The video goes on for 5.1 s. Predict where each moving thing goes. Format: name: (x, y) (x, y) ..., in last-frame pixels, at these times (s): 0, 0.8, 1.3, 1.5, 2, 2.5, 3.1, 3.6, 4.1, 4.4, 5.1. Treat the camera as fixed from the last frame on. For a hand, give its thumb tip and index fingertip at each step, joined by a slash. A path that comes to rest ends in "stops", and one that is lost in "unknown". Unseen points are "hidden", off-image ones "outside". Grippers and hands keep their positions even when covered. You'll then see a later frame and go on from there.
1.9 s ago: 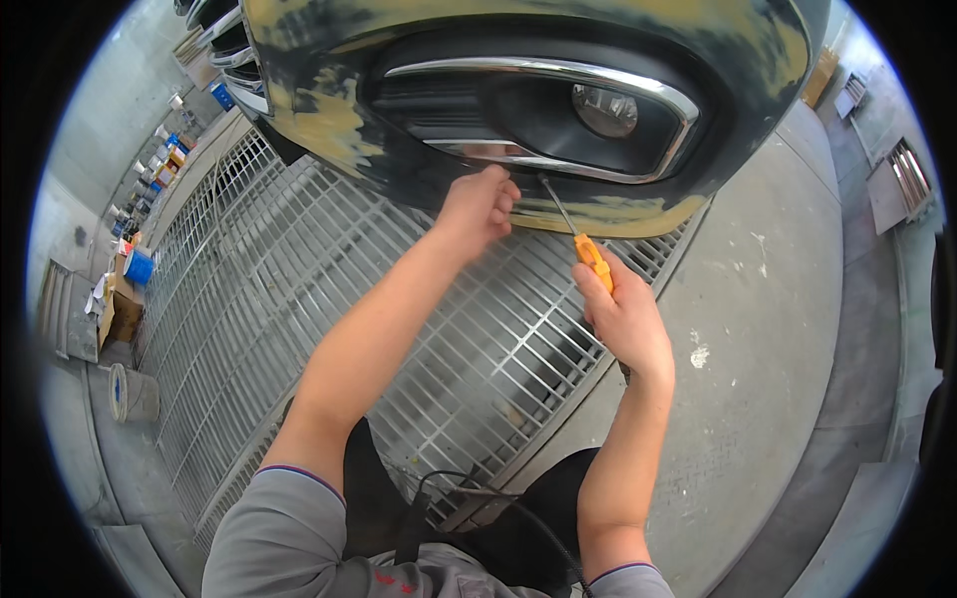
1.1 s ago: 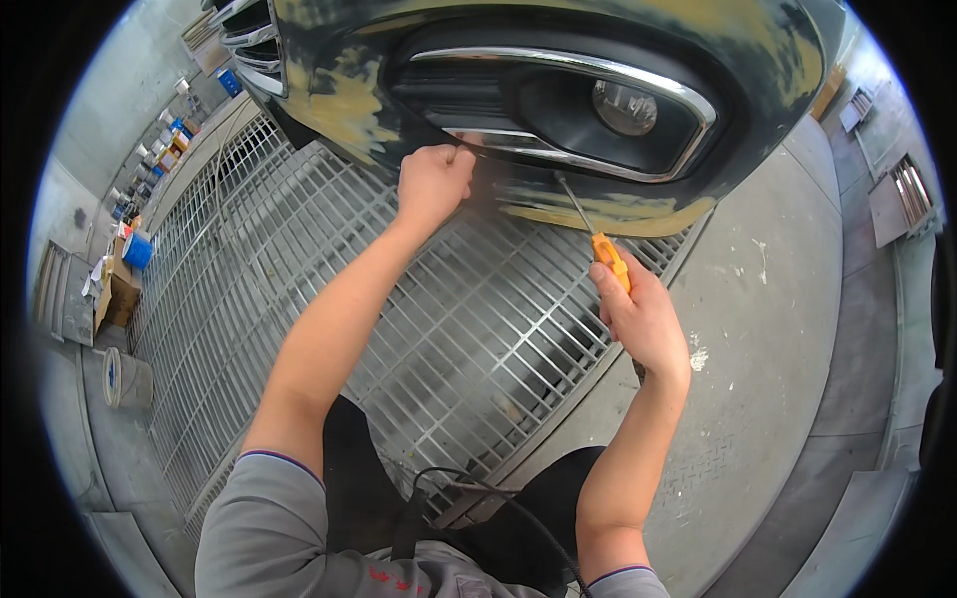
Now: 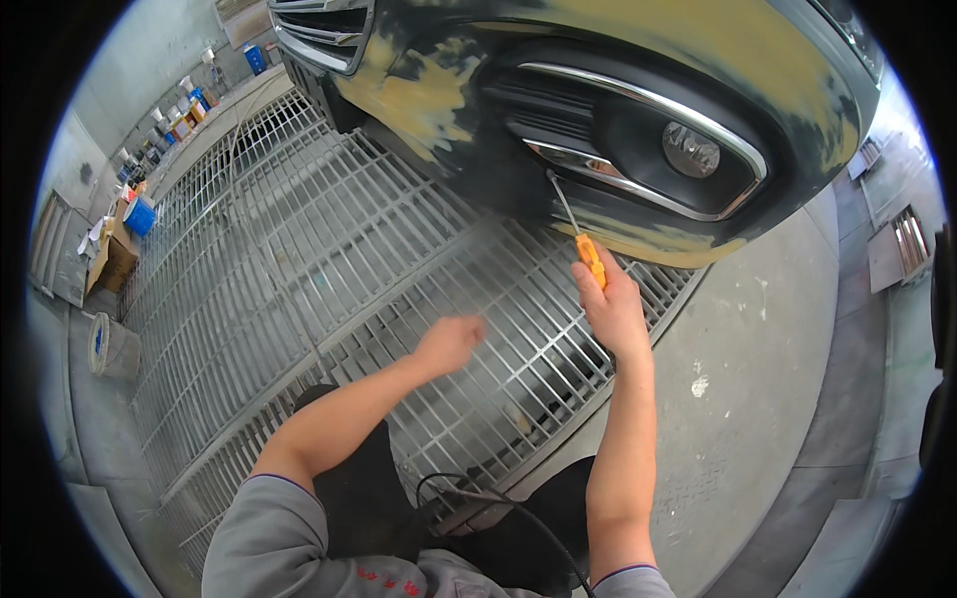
orange air blow gun with hose: (589, 257) (545, 233) (540, 223) (534, 220) (516, 206) (502, 182) (532, 163) (548, 162) (660, 185) (584, 180) (726, 227)
left hand: (469, 332)/(479, 334) (503, 349)/(504, 350) (512, 343)/(509, 347) (512, 341)/(508, 346) (506, 347)/(510, 347) (507, 346)/(511, 348) (499, 341)/(507, 341) stops
right hand: (572, 266)/(584, 245) (522, 244)/(543, 211) (516, 234)/(536, 200) (508, 232)/(529, 195) (498, 212)/(524, 176) (477, 183)/(516, 153) (495, 157)/(539, 147) (515, 152)/(551, 150) (624, 163)/(642, 167) (554, 166)/(595, 160) (703, 208)/(703, 207)

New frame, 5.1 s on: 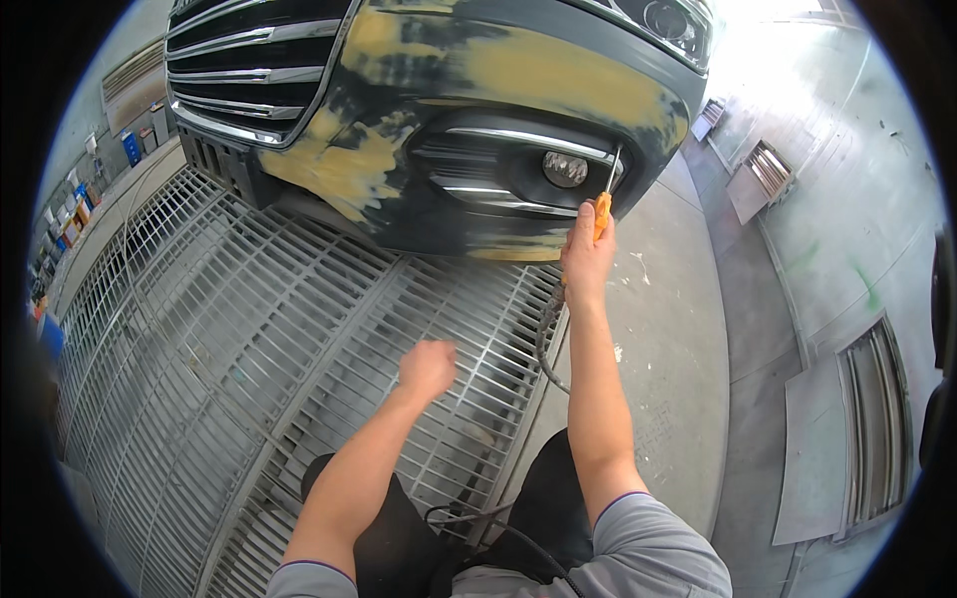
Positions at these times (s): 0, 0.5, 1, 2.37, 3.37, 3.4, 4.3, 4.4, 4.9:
orange air blow gun with hose: (601, 214) (623, 245) (606, 268) (561, 281) (509, 274) (508, 273) (523, 276) (514, 272) (482, 266)
right hand: (582, 206)/(580, 205) (610, 232)/(602, 241) (591, 261)/(589, 269) (545, 279)/(545, 293) (492, 280)/(493, 280) (490, 280)/(492, 279) (506, 281)/(509, 282) (496, 278)/(499, 277) (463, 273)/(473, 257)

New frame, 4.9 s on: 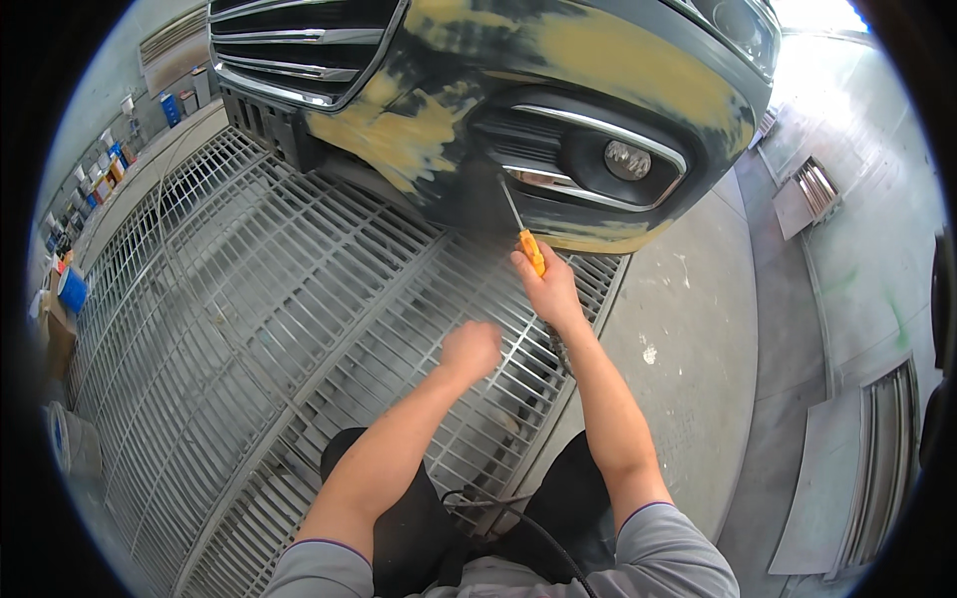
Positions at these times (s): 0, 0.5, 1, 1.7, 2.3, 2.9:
orange air blow gun with hose: (532, 251) (518, 254) (494, 252) (484, 271) (542, 279) (479, 262)
left hand: (489, 344)/(491, 346) (489, 342)/(490, 344) (485, 344)/(488, 344) (461, 334)/(460, 335) stops
right hand: (512, 256)/(523, 241) (500, 259)/(516, 245) (478, 255)/(495, 239) (471, 266)/(493, 256) (515, 270)/(529, 268) (462, 259)/(485, 247)

